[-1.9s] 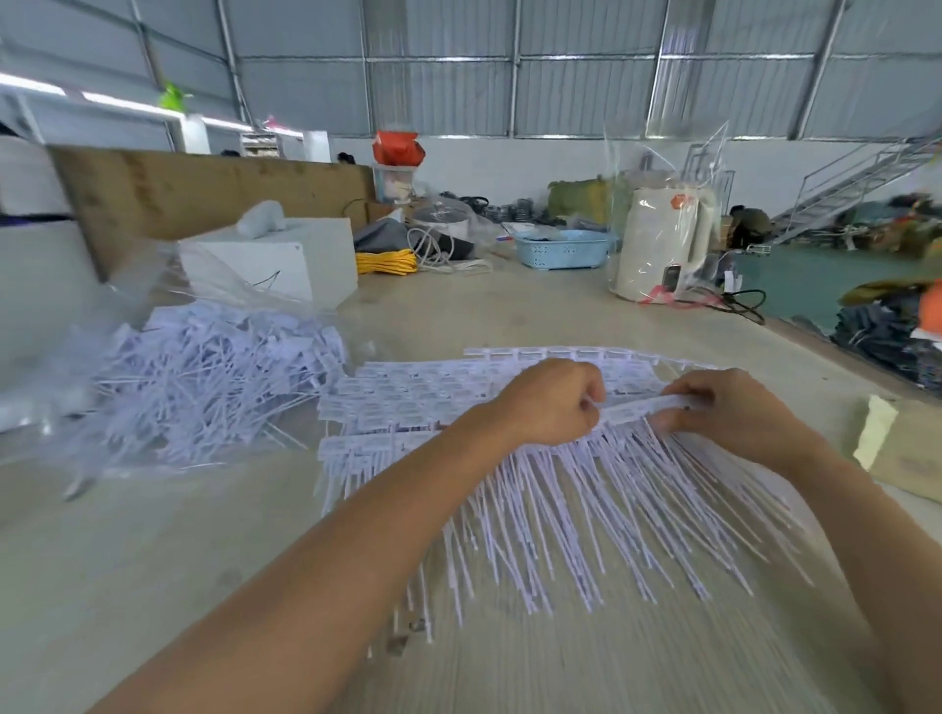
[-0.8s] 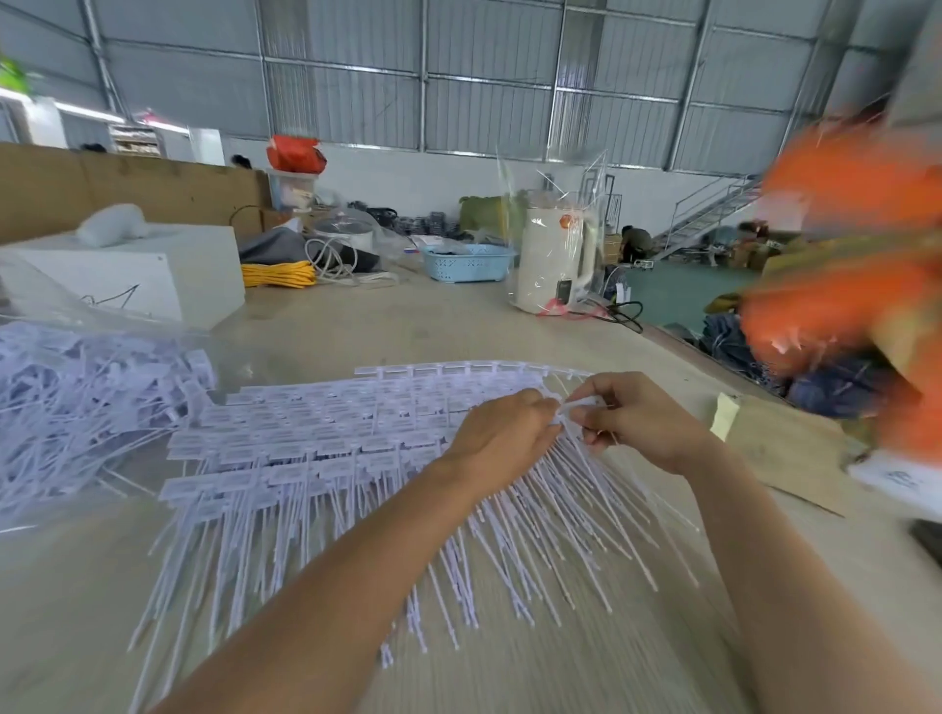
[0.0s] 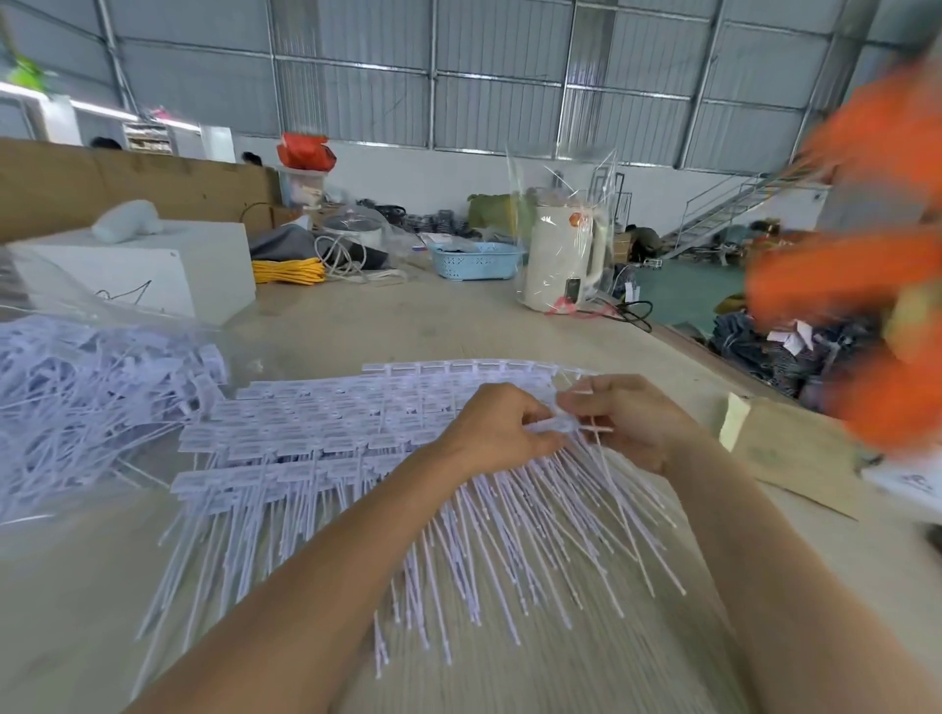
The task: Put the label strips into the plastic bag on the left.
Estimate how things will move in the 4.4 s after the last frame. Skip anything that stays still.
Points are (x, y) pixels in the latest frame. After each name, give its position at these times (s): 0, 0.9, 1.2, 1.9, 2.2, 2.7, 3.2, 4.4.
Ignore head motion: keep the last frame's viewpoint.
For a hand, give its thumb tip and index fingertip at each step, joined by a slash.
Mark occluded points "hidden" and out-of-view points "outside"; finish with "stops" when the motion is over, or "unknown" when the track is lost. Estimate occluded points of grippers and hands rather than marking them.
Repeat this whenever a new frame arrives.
white label strip with strings: (559, 423) (547, 410) (544, 402) (522, 408) (528, 419) (531, 403) (526, 408) (517, 398)
left hand: (566, 433)/(546, 438) (547, 422)/(529, 436) (531, 399)/(527, 421) (529, 395)/(519, 424) (502, 421)/(527, 416) (519, 407)/(495, 422) (518, 403)/(490, 430) (509, 392)/(493, 420)
right hand: (554, 406)/(561, 406) (551, 416)/(543, 413) (559, 404)/(550, 408) (614, 370)/(611, 368) (529, 408)/(526, 413) (526, 398)/(529, 400) (517, 412)/(520, 421) (532, 390)/(524, 393)

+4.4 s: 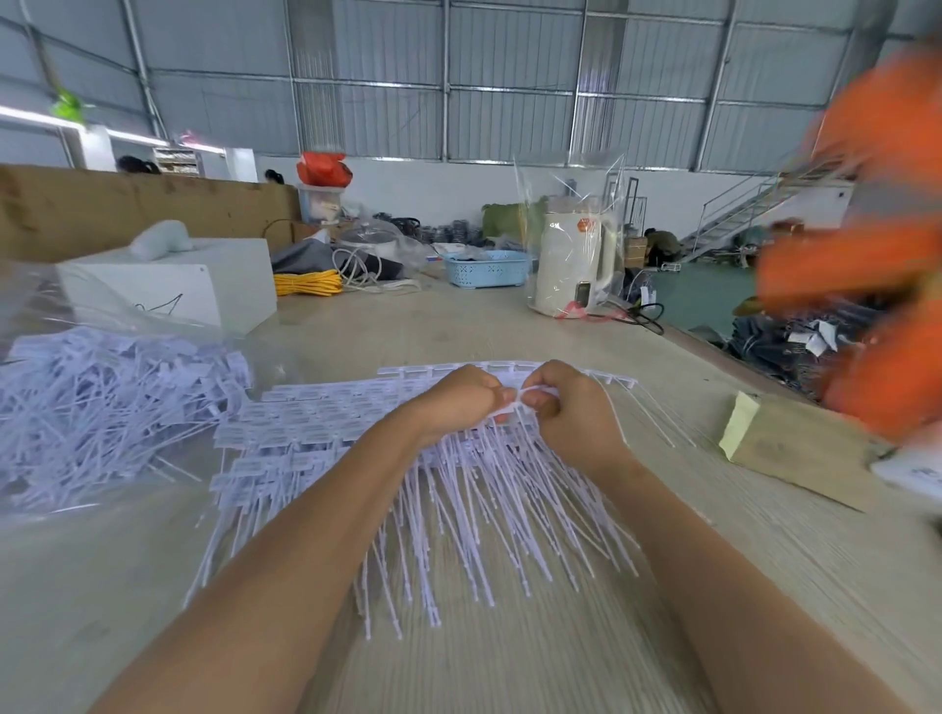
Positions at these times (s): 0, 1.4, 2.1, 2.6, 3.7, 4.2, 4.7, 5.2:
white label strip with strings: (521, 396) hidden (522, 309) (482, 402) (485, 371) (490, 367) (492, 388) (486, 389)
small stack of white label strips: (280, 470) (280, 470) (280, 470) (280, 470) (280, 470) (412, 520) (428, 462) (429, 420)
left hand: (514, 390)/(498, 416) (476, 424)/(435, 431) (443, 400)/(420, 397) (425, 392)/(402, 381) (443, 440)/(425, 418) (443, 562)/(445, 492) (434, 462)/(424, 451) (456, 460)/(442, 459)
right hand: (536, 388)/(529, 391) (537, 426)/(560, 441) (518, 314)/(528, 328) (476, 387)/(487, 395) (471, 341)/(470, 369) (475, 336)/(471, 365) (479, 361)/(475, 389) (477, 365)/(476, 388)

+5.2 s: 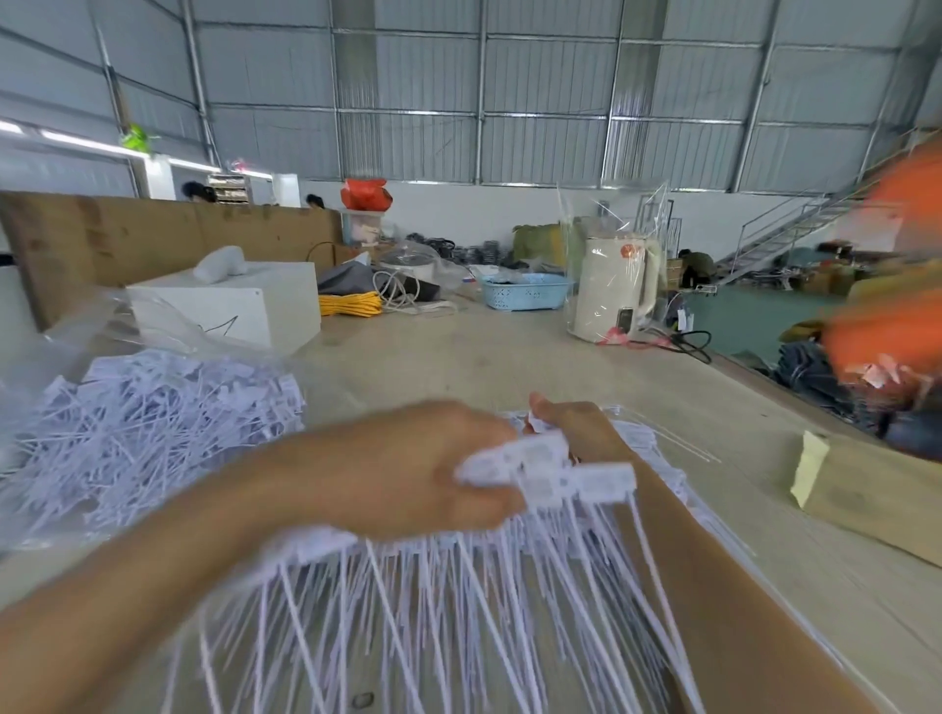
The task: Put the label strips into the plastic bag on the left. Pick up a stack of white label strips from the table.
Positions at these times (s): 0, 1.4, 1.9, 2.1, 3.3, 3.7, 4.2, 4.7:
white label strip with strings: (537, 423) (509, 368) (470, 351) (441, 317) hidden hidden hidden hidden
white label strip with strings: hidden hidden hidden hidden hidden (366, 408) (488, 418) (469, 388)
left hand: (529, 509)/(512, 506) (529, 413)/(531, 413) (464, 392)/(480, 407) (431, 380)/(438, 371) (201, 429)/(211, 407) (246, 410)/(247, 386) (491, 423)/(470, 436) (501, 380)/(475, 380)
right hand: (528, 397)/(528, 421) (509, 357)/(498, 355) (464, 354)/(466, 337) (433, 317)/(435, 296) (325, 423)/(337, 423) (345, 412)/(356, 390) (583, 438)/(580, 440) (576, 415)/(581, 434)

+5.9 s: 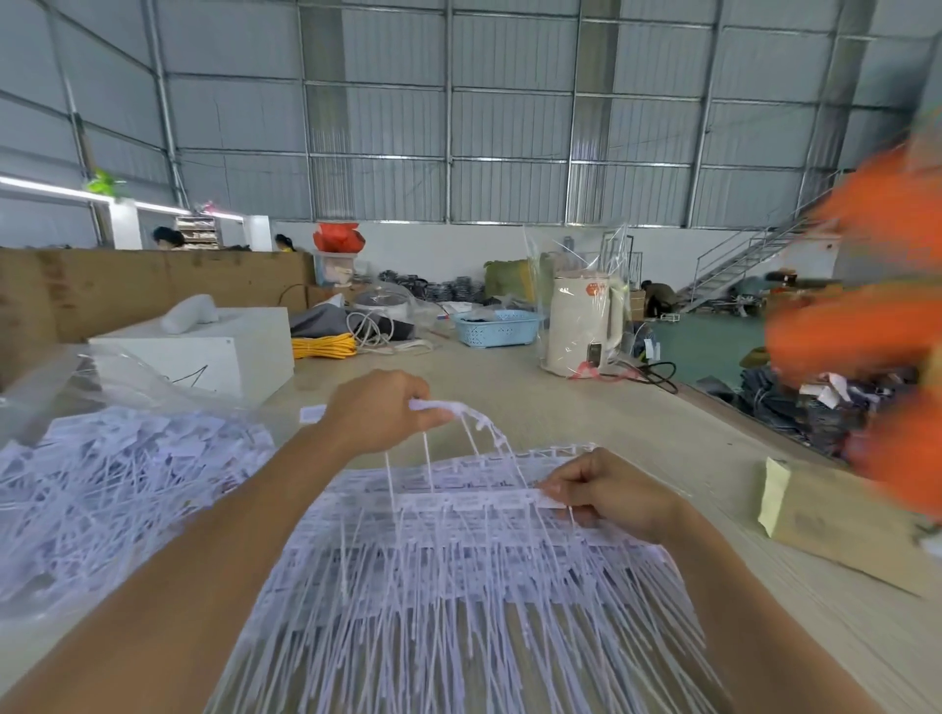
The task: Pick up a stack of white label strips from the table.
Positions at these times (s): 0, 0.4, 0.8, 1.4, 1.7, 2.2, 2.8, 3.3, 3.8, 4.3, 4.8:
white label strip with strings: (427, 408) (439, 362) (464, 438) (472, 435) (476, 460) (493, 442) (488, 447) (480, 462) (479, 460) (471, 456) (466, 461)
left hand: (455, 406)/(419, 421) (446, 372)/(419, 399) (458, 446)/(449, 447) (481, 432)/(456, 443) (467, 446)/(456, 469) (478, 436)/(466, 456) (475, 446)/(473, 450) (472, 461)/(475, 475) (475, 478)/(481, 465) (477, 447)/(453, 471) (463, 448)/(440, 468)
right hand: (544, 491)/(558, 518) (558, 463)/(552, 475) (532, 432)/(531, 438) (498, 432)/(499, 429) (482, 452)/(483, 456) (487, 437)/(489, 444) (493, 438)/(493, 441) (527, 396)/(529, 397) (476, 435)/(485, 449) (482, 446)/(473, 446) (473, 450)/(474, 463)

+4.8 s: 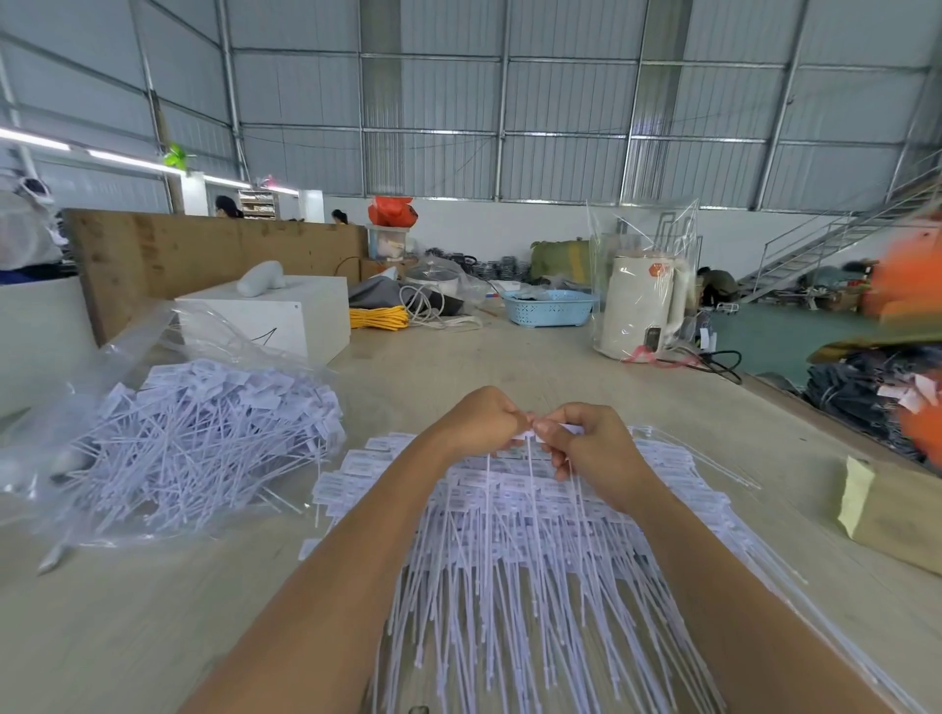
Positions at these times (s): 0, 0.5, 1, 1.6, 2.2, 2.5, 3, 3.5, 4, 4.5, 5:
white label strip with strings: (528, 433) (512, 396) (533, 433) (536, 420) (527, 410) (519, 435) (527, 435) (523, 432) (533, 428) (570, 420) (554, 415)
left hand: (525, 420)/(504, 437) (523, 373)/(518, 407) (507, 448)/(533, 449) (533, 400)/(513, 435) (539, 396)/(523, 417) (537, 376)/(530, 443) (541, 386)/(531, 442) (521, 404)/(501, 438) (526, 412)/(504, 445) (515, 399)/(506, 431) (478, 437)/(503, 456)
right hand: (535, 423)/(536, 436) (664, 396)/(664, 398) (540, 407)/(539, 417) (534, 417)/(532, 423) (594, 412)/(596, 421) (562, 403)/(565, 410) (523, 426)/(530, 432) (535, 418)/(542, 424) (532, 430)/(532, 439) (556, 415)/(558, 422) (547, 413)/(545, 421)

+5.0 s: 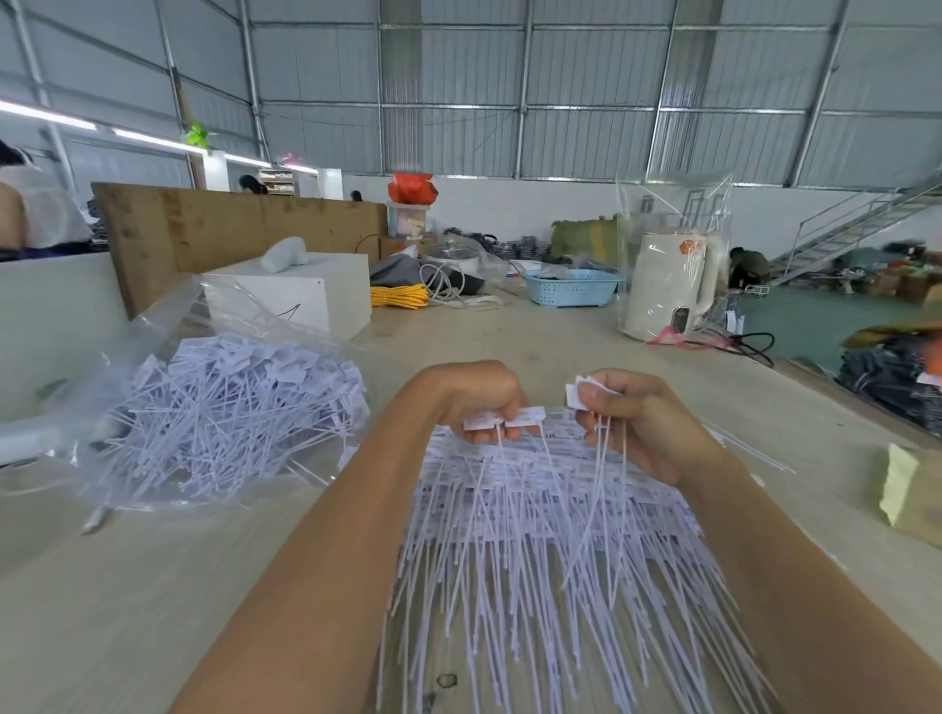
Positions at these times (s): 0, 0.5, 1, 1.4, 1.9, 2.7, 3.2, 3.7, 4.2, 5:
white label strip with strings: (583, 393) (563, 397) (577, 382) (570, 382) (578, 381) (655, 341) (604, 350) (587, 329) (632, 328) (759, 361)
left hand: (503, 414)/(529, 433) (528, 403)/(547, 390) (547, 379)/(534, 396) (552, 360)/(541, 373) (564, 366)/(551, 377) (565, 303)/(567, 314) (604, 407)/(601, 365) (593, 371)/(575, 318) (622, 366)/(572, 260) (614, 467)/(608, 427)
right hand: (575, 391)/(574, 399) (564, 383)/(563, 390) (566, 376)/(575, 377) (560, 387)/(557, 381) (557, 396)/(559, 392) (643, 327)/(647, 327) (598, 340)/(581, 341) (607, 320)/(585, 311) (609, 317)/(600, 312) (772, 335)/(762, 347)

